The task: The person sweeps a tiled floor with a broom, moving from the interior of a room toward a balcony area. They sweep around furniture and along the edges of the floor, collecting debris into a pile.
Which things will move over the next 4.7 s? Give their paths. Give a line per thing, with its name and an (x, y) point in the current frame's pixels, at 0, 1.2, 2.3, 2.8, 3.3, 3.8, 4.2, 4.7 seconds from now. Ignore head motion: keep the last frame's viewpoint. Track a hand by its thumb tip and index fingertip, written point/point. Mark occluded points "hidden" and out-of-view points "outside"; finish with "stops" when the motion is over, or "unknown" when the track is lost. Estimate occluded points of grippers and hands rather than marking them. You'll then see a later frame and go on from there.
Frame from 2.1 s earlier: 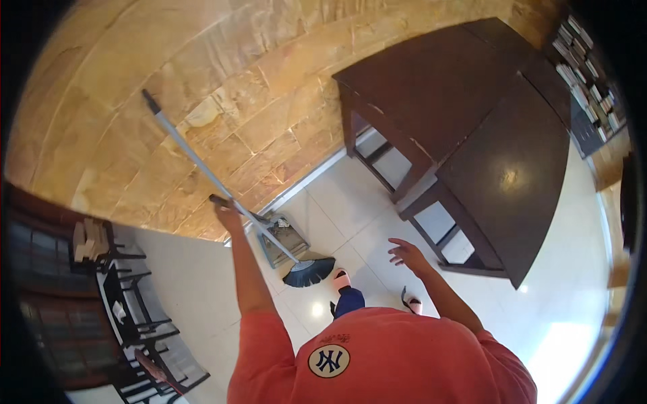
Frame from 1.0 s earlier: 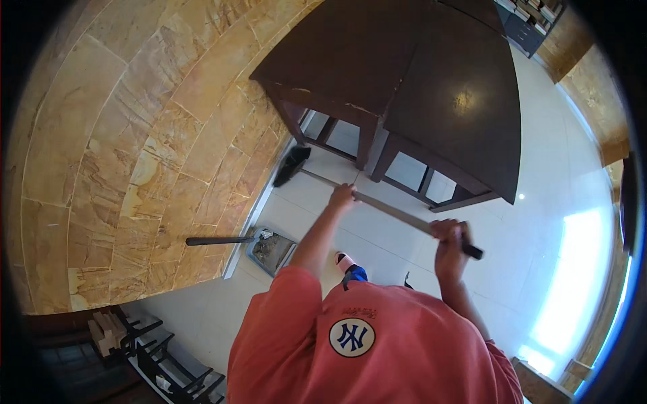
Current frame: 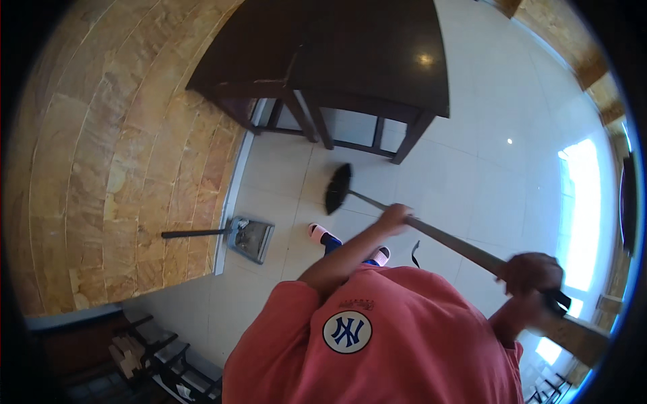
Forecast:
broom with gray handle and black bristles: (414, 222) (516, 249) (580, 222) (573, 204) (587, 199) (589, 176) (583, 142) (592, 153)
left hand: (415, 222)/(409, 222) (489, 251)/(478, 246) (555, 243)/(551, 234) (545, 211)/(541, 208) (561, 205)/(560, 205) (570, 192)/(566, 188) (562, 158)/(559, 155) (576, 174)/(572, 171)
right hand: (521, 296)/(520, 292) (586, 338)/(572, 343) unknown

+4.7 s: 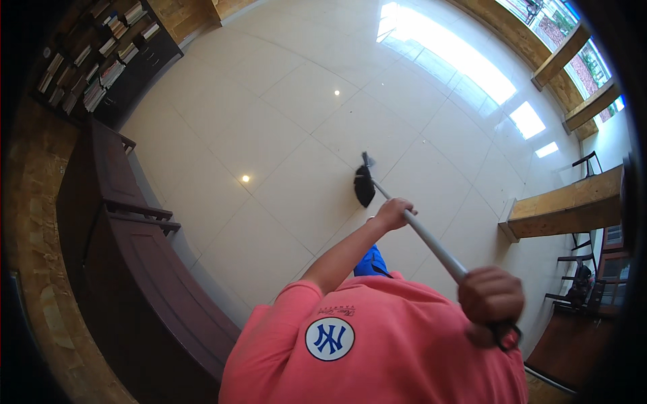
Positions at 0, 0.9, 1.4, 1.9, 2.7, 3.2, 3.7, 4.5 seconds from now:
broom with gray handle and black bristles: (412, 220) (466, 137) (369, 128) (407, 81) (383, 49) (348, 49) (376, 21) outside
left hand: (415, 213)/(406, 215) (459, 160)/(451, 160) (353, 158)/(353, 152) (408, 110)/(400, 111) (393, 80)/(384, 84) (349, 87)/(349, 84) (375, 52)/(373, 51) (374, 24)/(368, 25)
right hand: (463, 330)/(479, 321) (560, 156)/(561, 158) (462, 111)/(468, 116) (527, 47)/(532, 56) outside/(465, 6) (395, 5)/(400, 9) outside outside

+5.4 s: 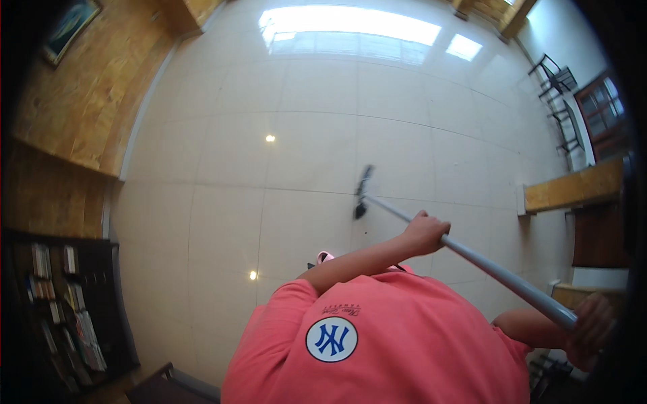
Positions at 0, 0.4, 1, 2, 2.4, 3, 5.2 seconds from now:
broom with gray handle and black bristles: (450, 242) (443, 264) (487, 271) (527, 278) (545, 252) (551, 210) (574, 233)
left hand: (438, 243)/(438, 237) (418, 265)/(419, 262) (451, 269)/(454, 264) (492, 274)/(493, 272) (516, 259)/(513, 255) (523, 230)/(525, 230) (553, 243)/(553, 240)

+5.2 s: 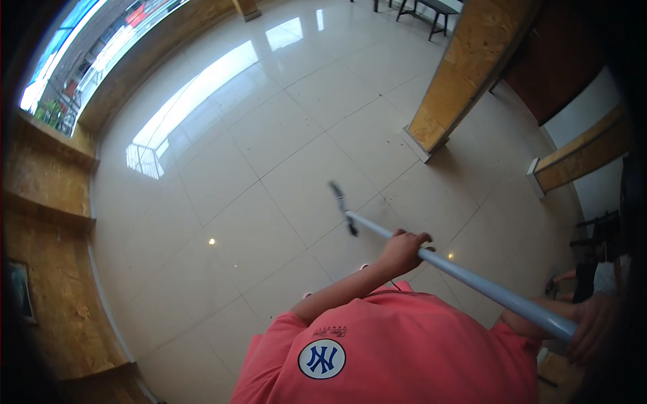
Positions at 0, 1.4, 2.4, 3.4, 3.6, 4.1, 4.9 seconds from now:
broom with gray handle and black bristles: (428, 256) (182, 271) (198, 181) (198, 109) (191, 82) (150, 147) (160, 101)
left hand: (427, 251)/(427, 243) (205, 276)/(204, 270) (224, 200)/(225, 192) (226, 135)/(231, 128) (230, 96)/(234, 90) (169, 166)/(170, 161) (181, 121)/(185, 115)

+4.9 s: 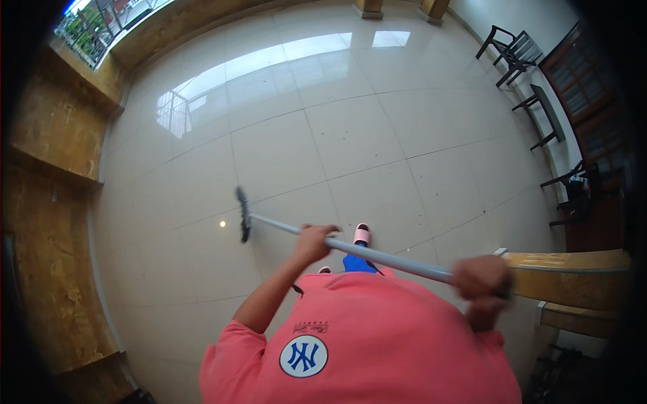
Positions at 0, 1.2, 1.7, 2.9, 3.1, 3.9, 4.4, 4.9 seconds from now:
broom with gray handle and black bristles: (335, 243) (369, 118) (328, 70) (257, 72) (272, 62) (250, 48) outside (204, 55)
left hand: (328, 242)/(336, 232) (360, 152)/(370, 144) (341, 105)/(343, 98) (254, 105)/(256, 100) (272, 93)/(271, 88) (249, 80)/(249, 78) (306, 12)/(305, 15) (218, 82)/(217, 83)
right hand: (478, 306)/(486, 299) (451, 106)/(458, 109) (443, 8)/(450, 25) (308, 31)/(311, 33) (313, 25)/(315, 26) (287, 7)/(294, 7) outside (227, 4)/(231, 2)

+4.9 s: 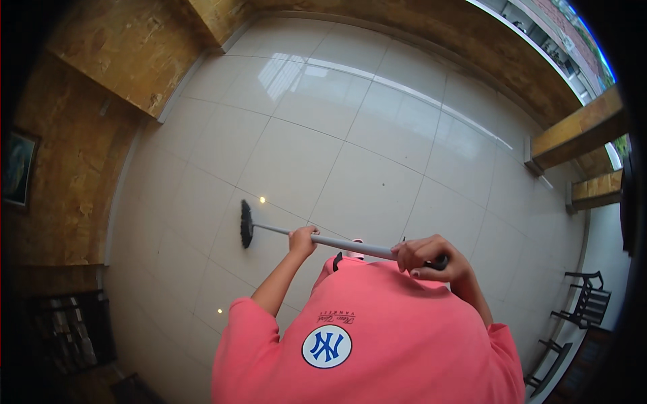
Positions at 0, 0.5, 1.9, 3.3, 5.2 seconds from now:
broom with gray handle and black bristles: (319, 239) (425, 189) (301, 123) (236, 63) (139, 114)
left hand: (323, 234)/(321, 234) (433, 183)/(428, 180) (306, 152)/(305, 140) (269, 78)/(268, 78) (159, 125)/(158, 121)
right hand: (414, 275)/(424, 273) (557, 319)/(557, 313) (369, 80)/(378, 78) outside (144, 64)/(147, 59)

